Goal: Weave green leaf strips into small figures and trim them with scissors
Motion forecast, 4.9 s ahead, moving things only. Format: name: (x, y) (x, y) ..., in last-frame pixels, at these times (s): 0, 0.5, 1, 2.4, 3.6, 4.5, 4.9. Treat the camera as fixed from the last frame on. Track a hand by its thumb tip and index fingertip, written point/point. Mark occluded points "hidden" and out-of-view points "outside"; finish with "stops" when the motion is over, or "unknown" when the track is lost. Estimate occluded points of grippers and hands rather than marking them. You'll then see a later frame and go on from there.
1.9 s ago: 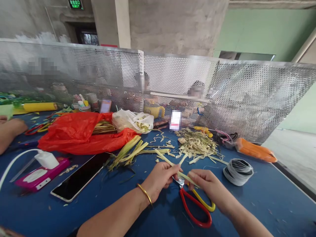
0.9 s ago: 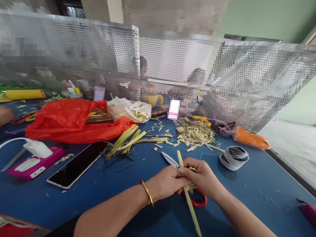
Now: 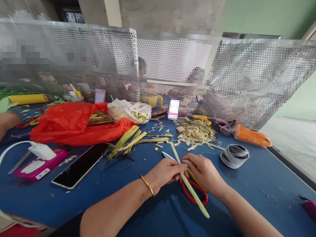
woven green leaf strips: (182, 172) (183, 169) (178, 154) (177, 159) (182, 172) (178, 158) (182, 161)
left hand: (189, 162)/(188, 177) (188, 161)/(185, 172) (183, 156)/(184, 157) (186, 159)/(182, 161) (183, 171)/(176, 183) (185, 162)/(185, 158) (186, 164)/(189, 161)
right hand: (186, 160)/(184, 165) (193, 154)/(190, 154) (180, 174)/(176, 174) (180, 169)/(181, 179) (189, 158)/(189, 164) (177, 178)/(172, 177) (188, 159)/(188, 166)

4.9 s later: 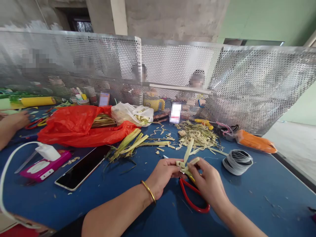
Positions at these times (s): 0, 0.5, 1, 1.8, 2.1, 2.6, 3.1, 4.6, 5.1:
woven green leaf strips: (184, 165) (178, 161) (181, 166) (180, 162) (179, 163) (178, 161) (181, 164) (182, 167) (182, 169)
left hand: (187, 169)/(190, 166) (181, 162)/(180, 161) (188, 167)/(186, 168) (185, 163)/(183, 163) (185, 163)/(183, 164) (184, 160)/(181, 160) (187, 163)/(184, 164) (185, 167)/(178, 163) (184, 170)/(179, 166)
right hand: (189, 164)/(189, 171) (186, 164)/(184, 168) (190, 165)/(186, 166) (188, 166)/(185, 165) (190, 166)/(188, 169) (183, 168)/(184, 176) (189, 162)/(188, 166) (186, 166)/(188, 174) (186, 166)/(187, 173)

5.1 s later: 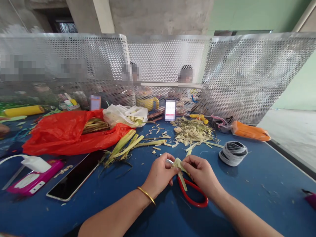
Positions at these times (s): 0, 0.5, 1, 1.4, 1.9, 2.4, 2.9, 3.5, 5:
woven green leaf strips: (179, 166) (178, 164) (178, 166) (178, 165) (179, 165) (180, 166) (189, 183) (187, 184) (177, 159)
left hand: (181, 167)/(175, 164) (180, 166)/(174, 163) (181, 169)/(176, 166) (180, 168)/(175, 164) (181, 168)/(175, 163) (186, 170)/(185, 174) (189, 189)/(191, 194) (194, 188)/(194, 197) (184, 161)/(183, 165)
right hand: (182, 163)/(184, 170) (181, 165)/(181, 167) (184, 164)/(183, 170) (184, 164)/(182, 167) (185, 162)/(183, 165) (186, 162)/(186, 162) (183, 164)/(188, 170) (185, 154)/(189, 163) (178, 176)/(175, 179)

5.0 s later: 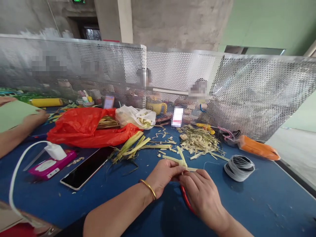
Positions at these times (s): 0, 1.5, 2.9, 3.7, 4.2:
woven green leaf strips: (183, 165) (175, 154) (182, 182) (183, 166) (182, 167)
left hand: (191, 167)/(189, 172) (180, 152)/(181, 156) (192, 181)/(187, 192) (189, 168)/(189, 171) (189, 168)/(188, 171)
right hand: (183, 182)/(180, 185) (193, 160)/(190, 158) (183, 169)/(187, 179) (178, 184)/(176, 183) (179, 187)/(178, 193)

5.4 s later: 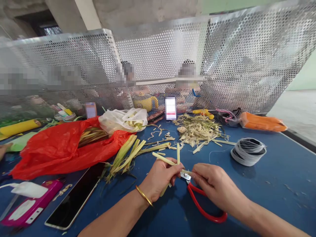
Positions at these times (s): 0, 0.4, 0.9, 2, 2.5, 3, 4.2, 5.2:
woven green leaf strips: (177, 167) (179, 167) (189, 184) (185, 173) (182, 164) (180, 165) (180, 168) (188, 173)
left hand: (187, 165)/(184, 172) (180, 155)/(189, 167) (198, 181)/(197, 192) (188, 163)/(192, 178) (191, 163)/(191, 169) (183, 162)/(188, 164) (186, 162)/(185, 163) (191, 172)/(195, 171)
right hand: (189, 172)/(200, 186) (191, 168)/(200, 183) (192, 163)/(197, 175) (201, 159)/(198, 157) (194, 175)/(202, 187) (192, 191)/(179, 181) (193, 179)/(195, 183) (196, 171)/(195, 176)

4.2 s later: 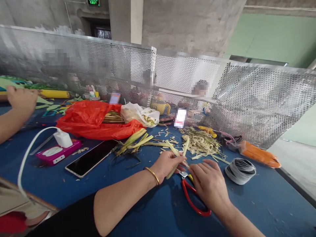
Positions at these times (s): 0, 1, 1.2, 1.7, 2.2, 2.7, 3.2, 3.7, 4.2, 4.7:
woven green leaf strips: (181, 160) (187, 166) (187, 169) (187, 169) (182, 162) (186, 160) (192, 158) (187, 160) (184, 164) (185, 173)
left hand: (189, 155)/(186, 159) (191, 163)/(194, 166) (191, 166)/(194, 168) (194, 165)/(196, 172) (187, 159)/(189, 163) (186, 169)/(189, 164) (186, 157)/(188, 154) (190, 160)/(192, 157) (189, 160)/(187, 160) (192, 170)/(188, 171)
right hand: (191, 169)/(190, 175) (194, 167)/(191, 172) (194, 167)/(189, 171) (194, 160)/(190, 163) (202, 154)/(195, 157) (190, 171)/(183, 165) (199, 172)/(191, 167) (193, 171)/(187, 169) (189, 178)/(179, 172) (196, 167)/(193, 173)

